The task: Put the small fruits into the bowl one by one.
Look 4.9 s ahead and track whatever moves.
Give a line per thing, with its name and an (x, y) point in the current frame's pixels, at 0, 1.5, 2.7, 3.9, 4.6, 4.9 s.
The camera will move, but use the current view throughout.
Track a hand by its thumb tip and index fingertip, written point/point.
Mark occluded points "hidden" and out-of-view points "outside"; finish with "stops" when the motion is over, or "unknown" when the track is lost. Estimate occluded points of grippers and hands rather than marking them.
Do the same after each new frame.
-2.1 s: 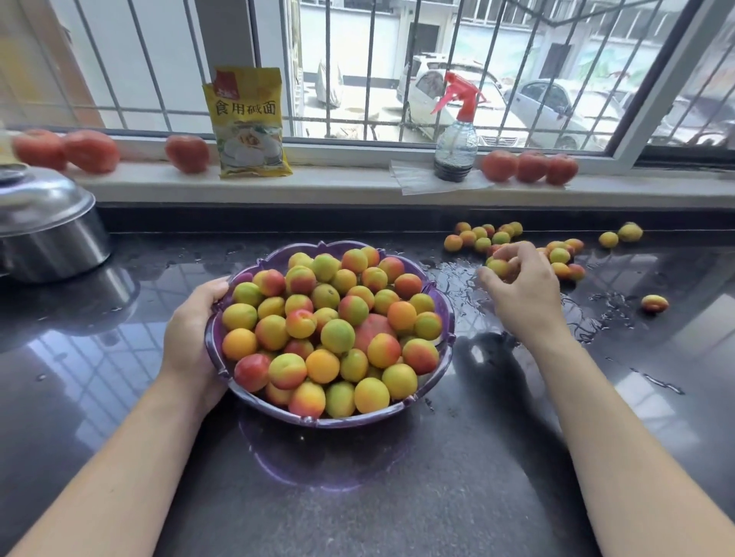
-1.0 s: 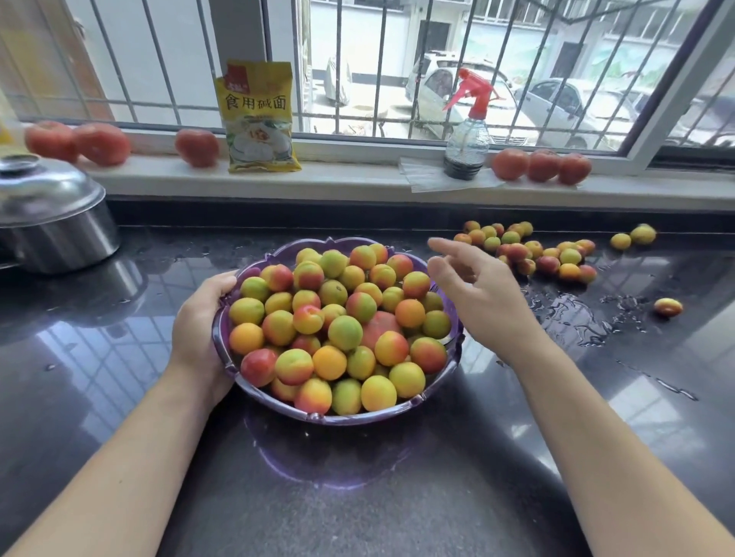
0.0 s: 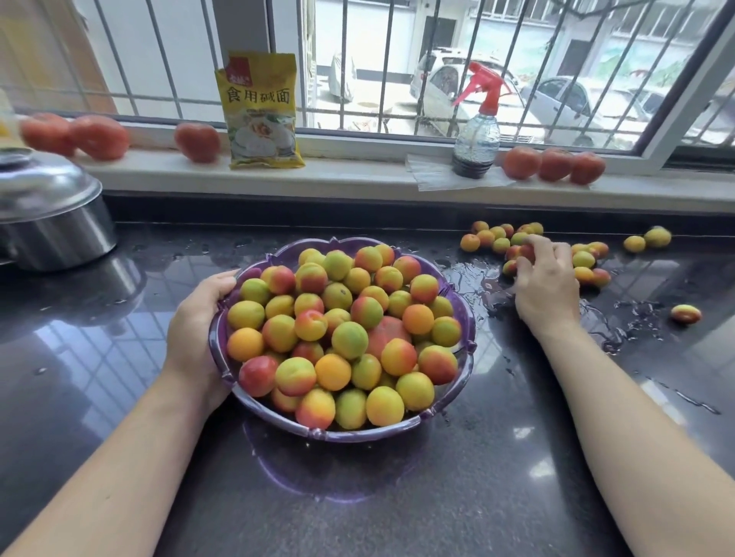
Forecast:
orange-red apricot: (527, 253) (383, 277) (361, 280) stops
small green apricot: hidden hidden hidden (404, 266) (398, 308) (392, 310)
right hand: (523, 257)/(524, 244) (391, 310)/(381, 284) (500, 252)/(481, 240) (401, 271)/(393, 246) (403, 311)/(386, 288) (391, 316)/(378, 290)

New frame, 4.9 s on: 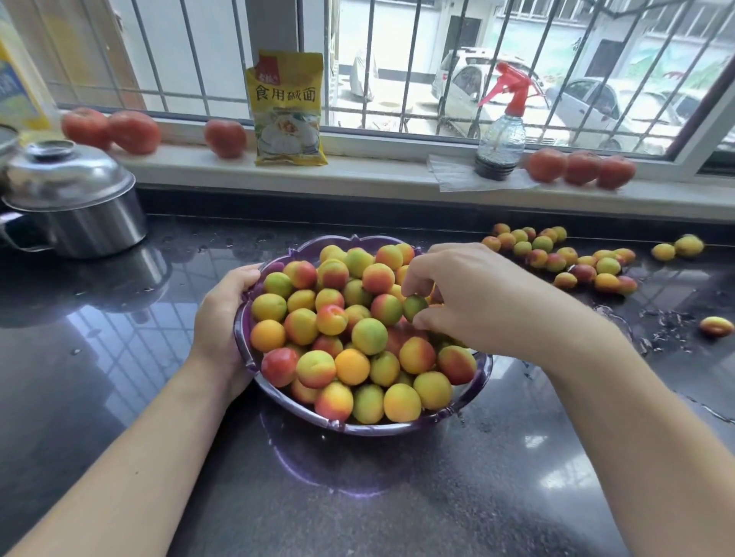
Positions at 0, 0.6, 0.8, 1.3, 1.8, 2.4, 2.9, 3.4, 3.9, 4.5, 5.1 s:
small green apricot: (415, 308) (441, 302) stops
yellow-green apricot: (565, 280) hidden hidden hidden (479, 221) (353, 287) (353, 292) (383, 291) stops
dark red apricot: (582, 273) (582, 273) (582, 273) (582, 273) (582, 273) (582, 273) (582, 273) hidden hidden (444, 250) (473, 312)
left hand: (265, 270)/(296, 272) (266, 269)/(298, 273) (271, 268)/(296, 268) (264, 267)/(290, 267) (262, 266)/(291, 266) (265, 271)/(294, 268) (264, 271)/(294, 272) (284, 280)/(302, 271) stops
right hand: (411, 314)/(399, 288) (455, 229)/(458, 222) (545, 255)/(541, 247) (552, 290)/(556, 280) (470, 222)/(473, 210) (354, 297)/(347, 272) (357, 284)/(352, 267) (577, 298)/(584, 268) (577, 279)/(590, 269) (441, 248)/(423, 238) (462, 324)/(463, 302)

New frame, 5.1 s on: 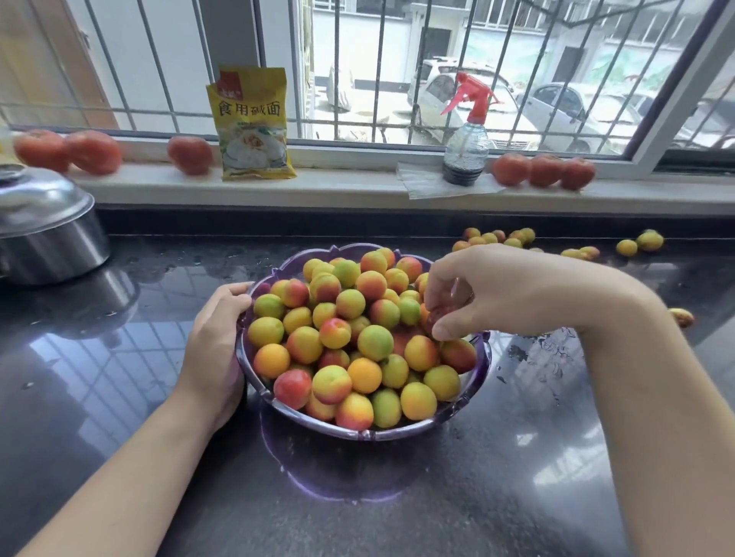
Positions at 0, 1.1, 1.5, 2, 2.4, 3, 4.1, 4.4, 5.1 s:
yellow-orange apricot: (574, 281) (574, 281) (559, 272) (541, 259) (442, 269) (406, 279) stops
olive-yellow blushed apricot: hidden (561, 275) (561, 275) (561, 275) (561, 275) (561, 275) hidden hidden (534, 246)
right hand: (426, 332)/(427, 309) (585, 319)/(573, 300) (567, 296)/(579, 275) (540, 255)/(541, 259) (455, 261)/(436, 249) (410, 282)/(404, 263) (547, 288)/(548, 277) (549, 289)/(552, 269) (521, 254)/(535, 236)

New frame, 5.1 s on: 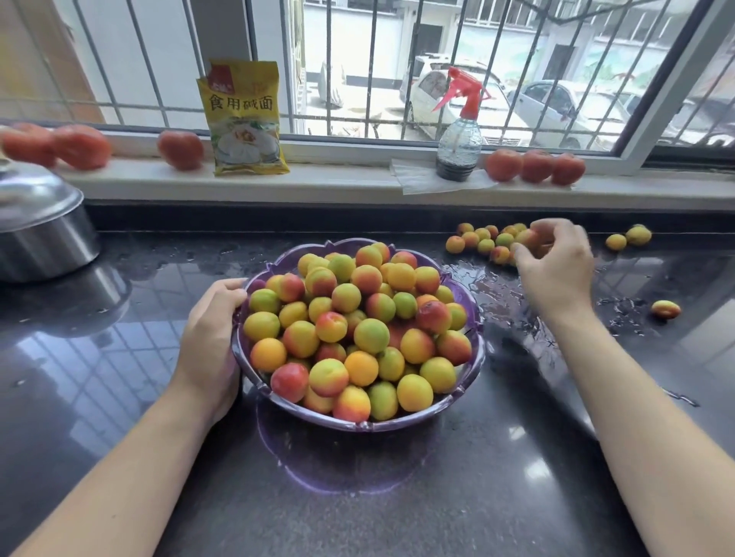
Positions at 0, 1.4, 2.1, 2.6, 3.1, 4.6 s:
olive-yellow blushed apricot: (527, 240) (414, 260) stops
golden apricot: (455, 245) (452, 245) (450, 171) (376, 252) (371, 256) (378, 261)
right hand: (514, 248)/(529, 230) (459, 242)/(449, 225) (453, 166)/(454, 156) (374, 249)/(368, 240) (368, 252)/(373, 246) (488, 239)/(496, 232)

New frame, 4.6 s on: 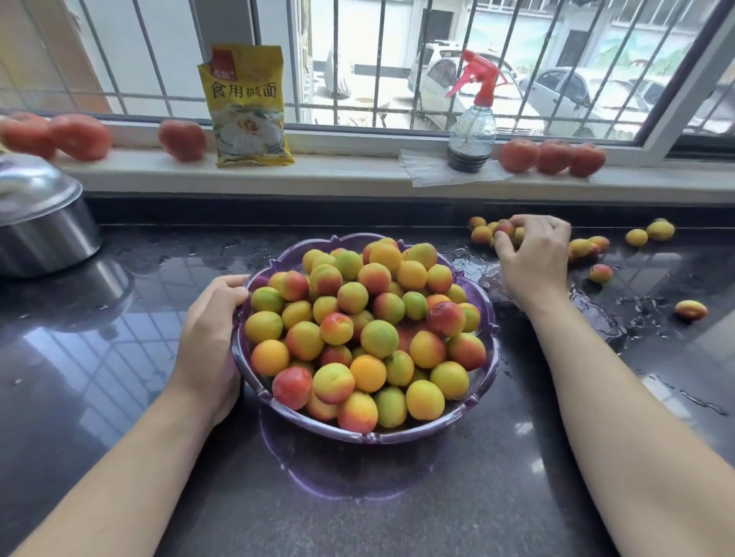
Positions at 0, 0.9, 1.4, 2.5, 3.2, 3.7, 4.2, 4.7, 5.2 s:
yellow-orange apricot: (503, 233) (292, 260) stops
red and yellow-green apricot: hidden hidden hidden hidden (497, 224) (355, 298) (281, 311) stops
right hand: (502, 234)/(510, 227) (282, 257)/(280, 248) (286, 244)/(285, 232) (484, 251)/(489, 239) (486, 229)/(498, 213) (361, 317)/(343, 283) (268, 319)/(263, 290) (399, 205)/(389, 200) (487, 245)/(484, 231)

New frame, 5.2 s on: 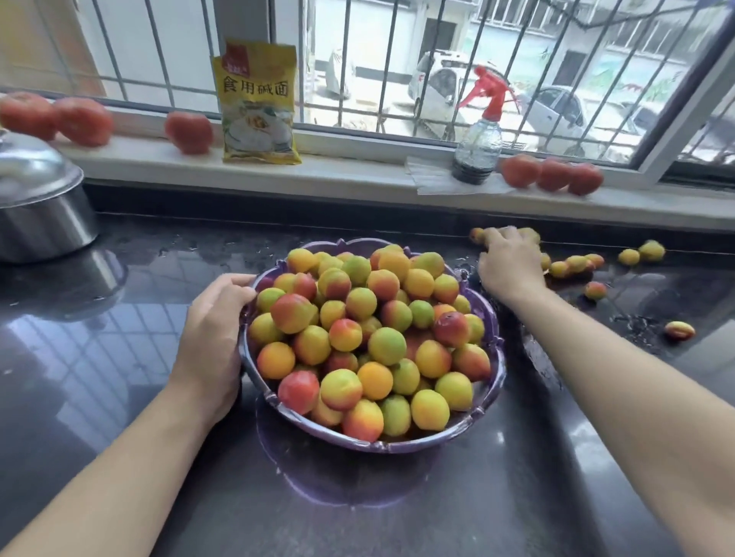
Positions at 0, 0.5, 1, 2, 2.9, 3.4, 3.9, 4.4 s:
small yellow and red apricot: hidden hidden (442, 205) (365, 248) (365, 248) (365, 248) (365, 248) hidden
small yellow-green apricot: hidden hidden hidden hidden (498, 257) (497, 255) (354, 231) (340, 247)
right hand: (488, 257)/(485, 243) (473, 238)/(482, 226) (434, 213)/(425, 193) (400, 192)/(401, 199) (499, 265)/(502, 241) (501, 259)/(502, 248) (358, 233)/(354, 219) (339, 245)/(332, 237)

